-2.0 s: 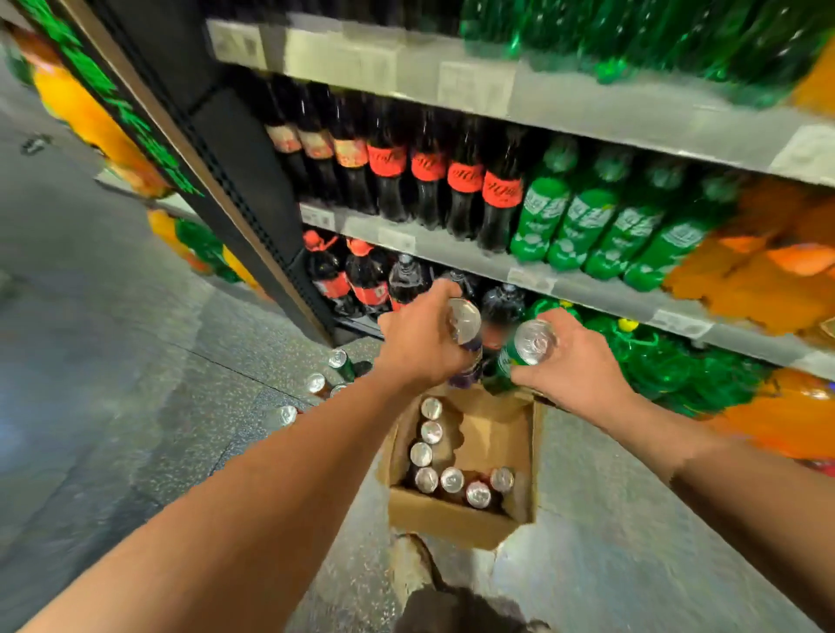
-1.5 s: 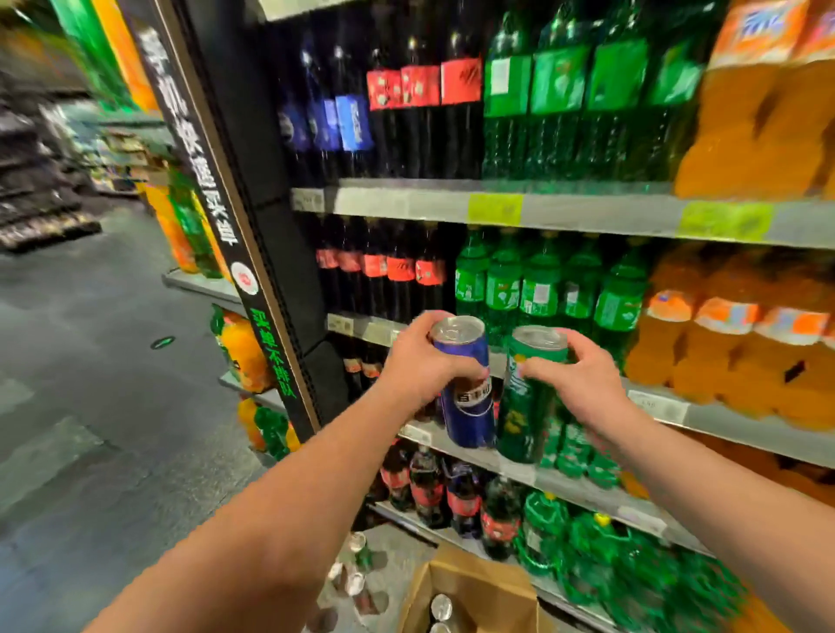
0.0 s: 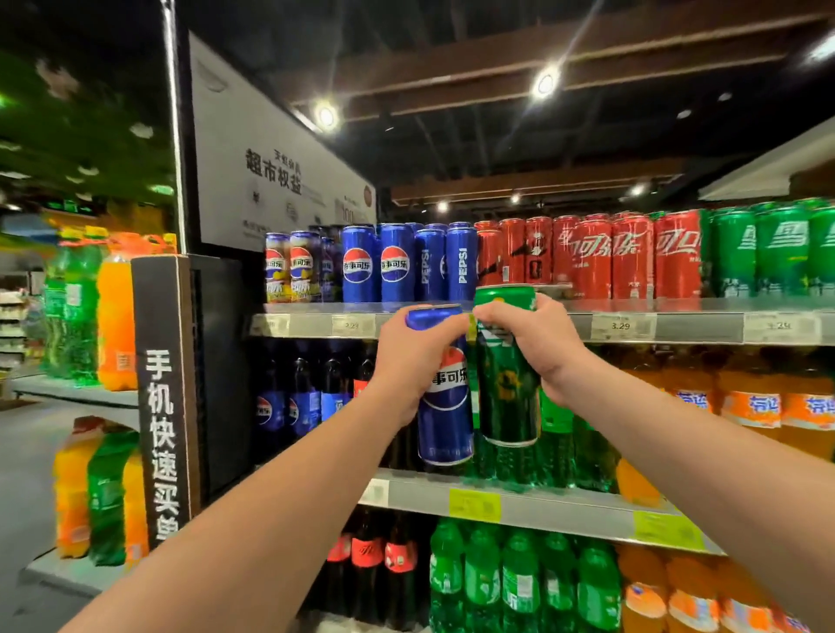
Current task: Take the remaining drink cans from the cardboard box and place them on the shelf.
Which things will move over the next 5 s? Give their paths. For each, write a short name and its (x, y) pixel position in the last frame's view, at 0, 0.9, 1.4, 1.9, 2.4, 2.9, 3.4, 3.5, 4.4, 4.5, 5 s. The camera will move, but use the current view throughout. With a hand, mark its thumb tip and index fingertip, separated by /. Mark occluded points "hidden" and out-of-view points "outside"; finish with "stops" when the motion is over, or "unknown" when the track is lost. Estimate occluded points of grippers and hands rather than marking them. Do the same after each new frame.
blue Pepsi can: (444, 388) (428, 249) (432, 259) (435, 271) (438, 269) (434, 264) stops
green Sprite can: (508, 365) (486, 260) (479, 256) (475, 262) (468, 271) (494, 268) (596, 280) (629, 279) (799, 266) (802, 247) (820, 232)
left hand: (467, 322)/(451, 317) (449, 195)/(419, 178) (445, 206)/(424, 206) (447, 223)/(432, 218) (440, 225)/(424, 205) (483, 253)/(486, 247) (605, 276)/(597, 252) (642, 275)/(627, 255) (819, 267)/(756, 225) (818, 248)/(762, 211) outside/(786, 209)
right hand: (472, 313)/(482, 307) (460, 219)/(468, 220) (463, 212)/(468, 214) (458, 220)/(463, 222) (448, 230)/(455, 233) (475, 223)/(486, 227) (569, 230)/(582, 232) (597, 227)/(613, 229) (775, 239)/(787, 236) (782, 222)/(789, 218) outside

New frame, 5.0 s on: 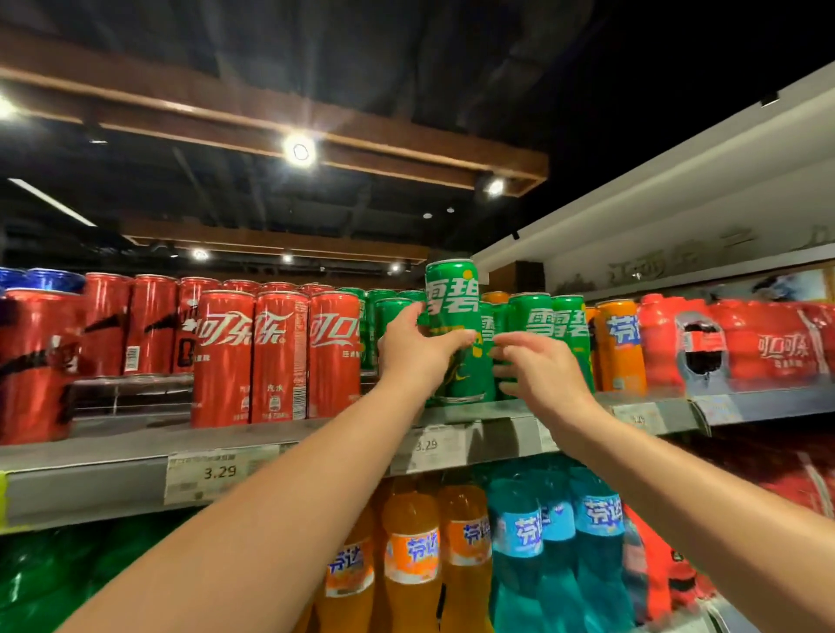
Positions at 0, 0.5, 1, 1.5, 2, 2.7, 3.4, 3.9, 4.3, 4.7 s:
green Sprite can: (458, 330) (490, 336) (489, 349) (492, 349) (497, 347) (497, 347) hidden hidden hidden hidden
left hand: (473, 329)/(433, 301) (511, 338)/(476, 319) (508, 354)/(471, 331) (497, 352)/(462, 333) (465, 417)/(442, 394) outside unknown
right hand: (505, 350)/(485, 338) (520, 376)/(504, 383) (529, 381)/(506, 371) (529, 385)/(513, 381) (499, 421)/(512, 417) outside unknown

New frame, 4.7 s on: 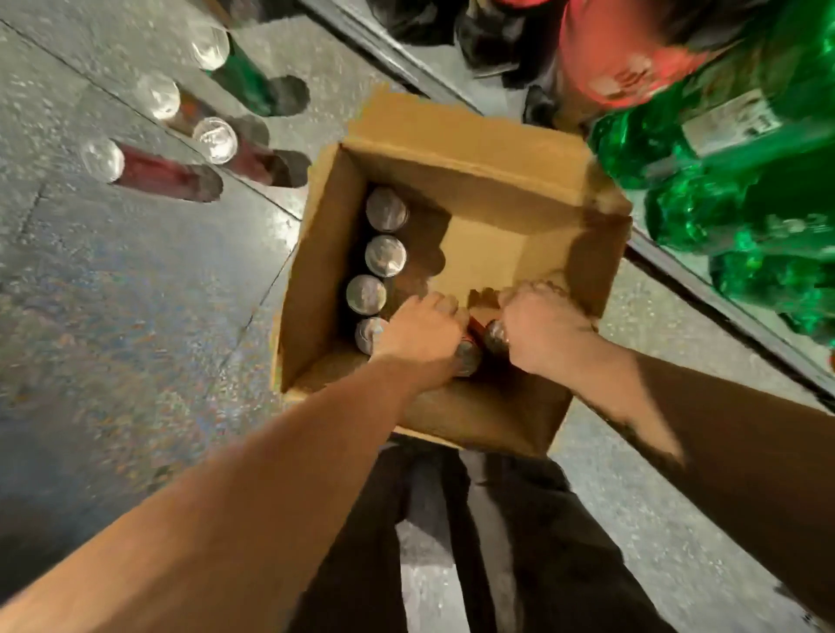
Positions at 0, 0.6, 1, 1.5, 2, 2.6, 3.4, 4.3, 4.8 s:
red Coca-Cola can with yellow graphic: (465, 356) (470, 358) (465, 349) (446, 302) hidden hidden hidden hidden hidden
red Coca-Cola can with white lettering: (492, 333) (483, 329) (482, 317) (516, 289) hidden hidden hidden hidden hidden
left hand: (461, 349)/(460, 313) (480, 366)/(463, 321) (465, 356)/(458, 313) (444, 346)/(444, 251) unknown
right hand: (513, 330)/(504, 300) (489, 338)/(496, 296) (488, 303)/(495, 295) (535, 320)/(546, 274) unknown

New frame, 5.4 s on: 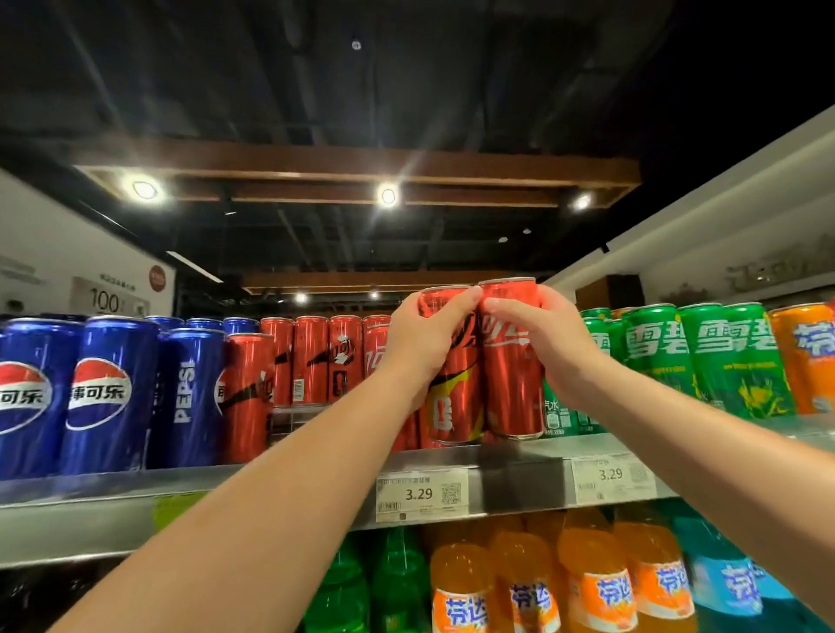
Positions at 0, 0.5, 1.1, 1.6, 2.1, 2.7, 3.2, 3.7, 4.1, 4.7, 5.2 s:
red Coca-Cola can with yellow graphic: (451, 367) (455, 384) (454, 385) (452, 383) (451, 400) stops
red Coca-Cola can with white lettering: (511, 359) (518, 366) (512, 380) (509, 374) stops
left hand: (479, 292)/(464, 296) (483, 304)/(465, 315) (481, 326)/(442, 326) (470, 391)/(434, 362) (451, 395)/(416, 381) outside/(328, 627) outside unknown
right hand: (482, 303)/(488, 293) (486, 309)/(491, 307) (484, 336)/(492, 334) (493, 394)/(513, 367) (509, 393)/(521, 409) outside outside unknown

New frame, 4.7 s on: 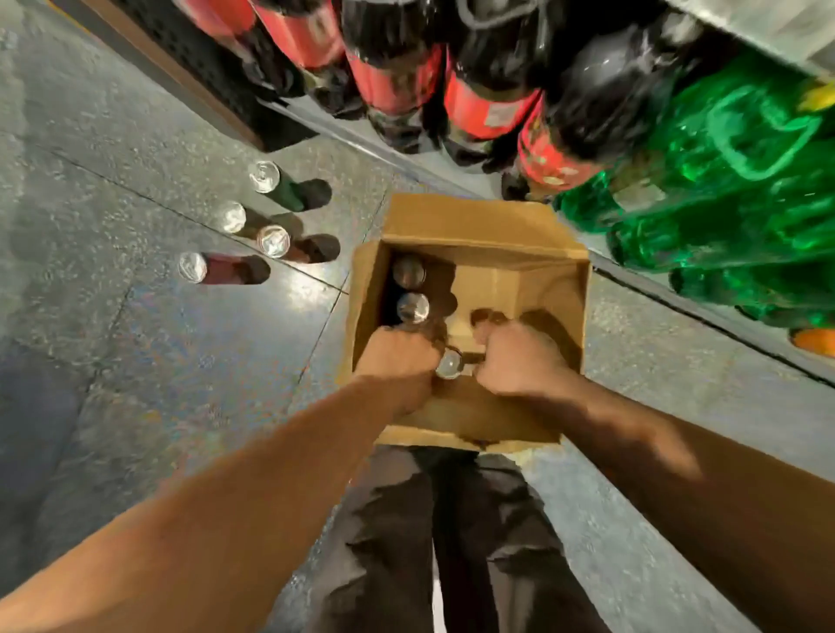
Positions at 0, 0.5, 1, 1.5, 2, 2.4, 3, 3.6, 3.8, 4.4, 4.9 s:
red Coca-Cola can with white lettering: hidden hidden (418, 372) (442, 355) (406, 352) hidden hidden hidden hidden hidden hidden
red Coca-Cola Zero can with black lettering: (449, 363) (445, 365) (444, 362) (470, 333) (514, 328) hidden hidden hidden hidden hidden hidden
left hand: (428, 360)/(433, 348) (421, 355)/(430, 337) (416, 361)/(423, 345) (440, 354)/(440, 324) (433, 377)/(402, 294) unknown
right hand: (481, 355)/(474, 340) (452, 386)/(442, 339) (443, 373)/(438, 331) (471, 353)/(473, 306) (498, 361)/(528, 272) unknown

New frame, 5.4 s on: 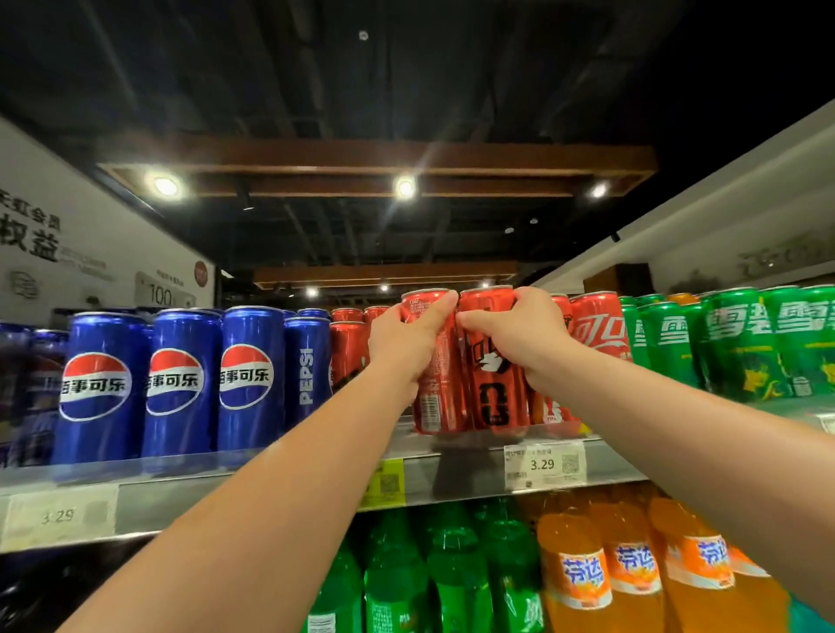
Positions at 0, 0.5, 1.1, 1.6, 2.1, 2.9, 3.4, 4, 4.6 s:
left hand: (461, 290)/(434, 308) (446, 302)/(408, 319) (453, 328)/(404, 332) (457, 351)/(414, 339) (456, 359)/(442, 354) (431, 378)/(413, 372) (421, 473)/(400, 454) outside unknown
right hand: (456, 307)/(484, 306) (454, 336)/(491, 302) (460, 366)/(502, 302) (460, 379)/(514, 338) (468, 393)/(516, 346) (479, 395)/(521, 374) (487, 480)/(515, 465) outside outside

